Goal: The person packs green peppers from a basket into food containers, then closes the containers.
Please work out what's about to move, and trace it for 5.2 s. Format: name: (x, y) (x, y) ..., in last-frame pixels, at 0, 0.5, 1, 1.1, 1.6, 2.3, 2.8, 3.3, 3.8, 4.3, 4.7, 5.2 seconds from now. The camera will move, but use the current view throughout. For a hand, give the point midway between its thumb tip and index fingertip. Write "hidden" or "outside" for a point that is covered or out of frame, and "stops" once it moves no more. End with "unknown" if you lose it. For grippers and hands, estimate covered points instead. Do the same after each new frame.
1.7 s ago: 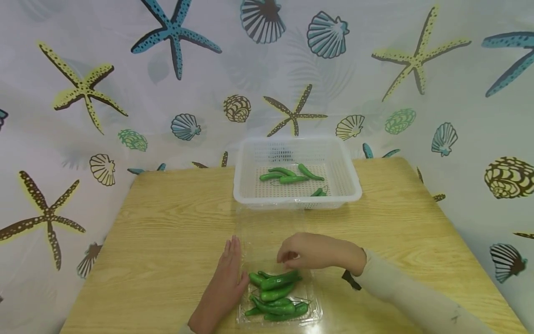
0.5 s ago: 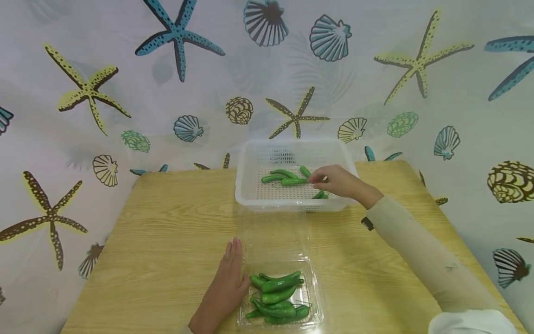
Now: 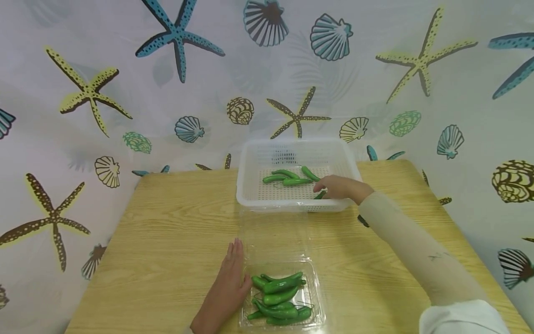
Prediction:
pair of dark green peppers: (320, 196) (320, 195) (313, 196) (313, 196) (312, 195) (312, 186) (308, 174) (296, 181) (286, 213) (281, 250) (278, 261) (278, 267)
right hand: (316, 193) (318, 196) (319, 197) (320, 198) (320, 196) (315, 182) (310, 171) (301, 175) (293, 205) (288, 238) (284, 251) (285, 260)

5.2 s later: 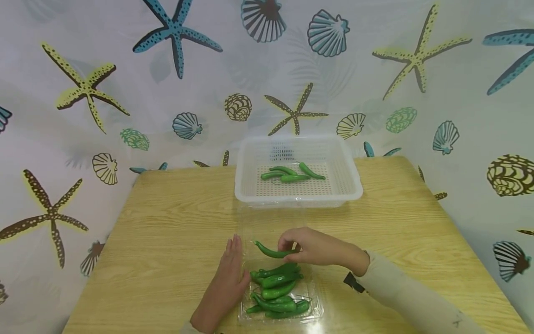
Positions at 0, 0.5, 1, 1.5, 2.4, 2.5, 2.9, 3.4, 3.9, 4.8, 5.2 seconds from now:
right hand: (284, 254) (285, 260) (284, 262) (283, 265) (285, 240) (287, 230) (291, 195) (294, 178) (291, 178) stops

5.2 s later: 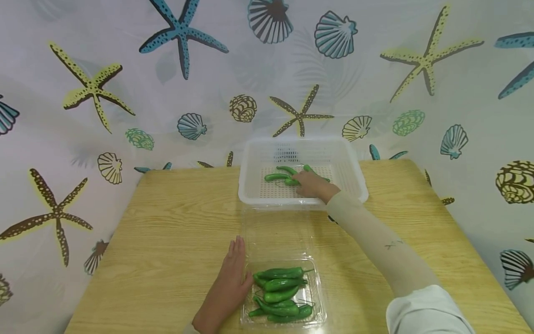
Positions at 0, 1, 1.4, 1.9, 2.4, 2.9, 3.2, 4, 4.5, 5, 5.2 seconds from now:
light green pepper: (294, 183) (292, 192) (293, 192) (292, 193) (295, 182) (294, 189) (297, 201) (290, 266) (284, 300) (283, 308) (282, 308)
right hand: (294, 183) (294, 192) (295, 193) (295, 193) (297, 183) (297, 191) (300, 204) (297, 264) (296, 292) (290, 300) (290, 301)

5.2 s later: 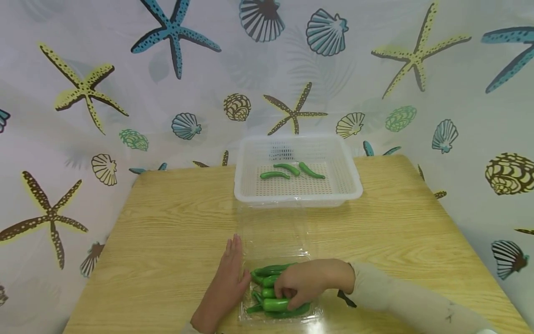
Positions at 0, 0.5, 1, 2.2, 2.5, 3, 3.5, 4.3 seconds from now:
right hand: (286, 297) (285, 302) (282, 300) (282, 242) (290, 203) (300, 178) (306, 173) (306, 176)

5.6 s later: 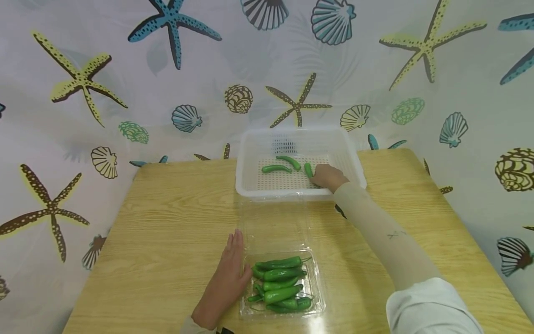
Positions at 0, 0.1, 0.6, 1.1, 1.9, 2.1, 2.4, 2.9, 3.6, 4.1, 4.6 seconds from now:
thick green pepper: (310, 173) (310, 172) (311, 174) (312, 172) (309, 161) (309, 156) (304, 156) (287, 193) (281, 265) (280, 301) (277, 307)
right hand: (314, 181) (314, 181) (314, 181) (313, 180) (311, 170) (312, 165) (307, 166) (296, 202) (294, 262) (294, 293) (293, 303)

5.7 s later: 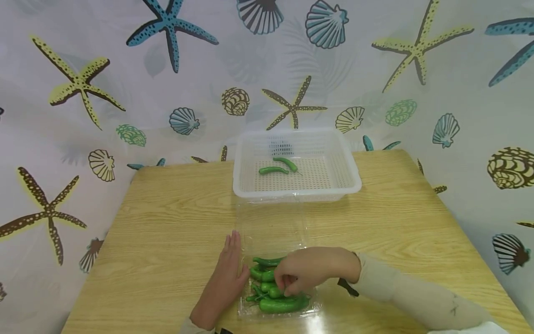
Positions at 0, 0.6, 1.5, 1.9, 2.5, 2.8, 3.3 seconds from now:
right hand: (286, 287) (281, 235) (291, 162) (290, 159) (286, 165) (285, 170) (285, 174)

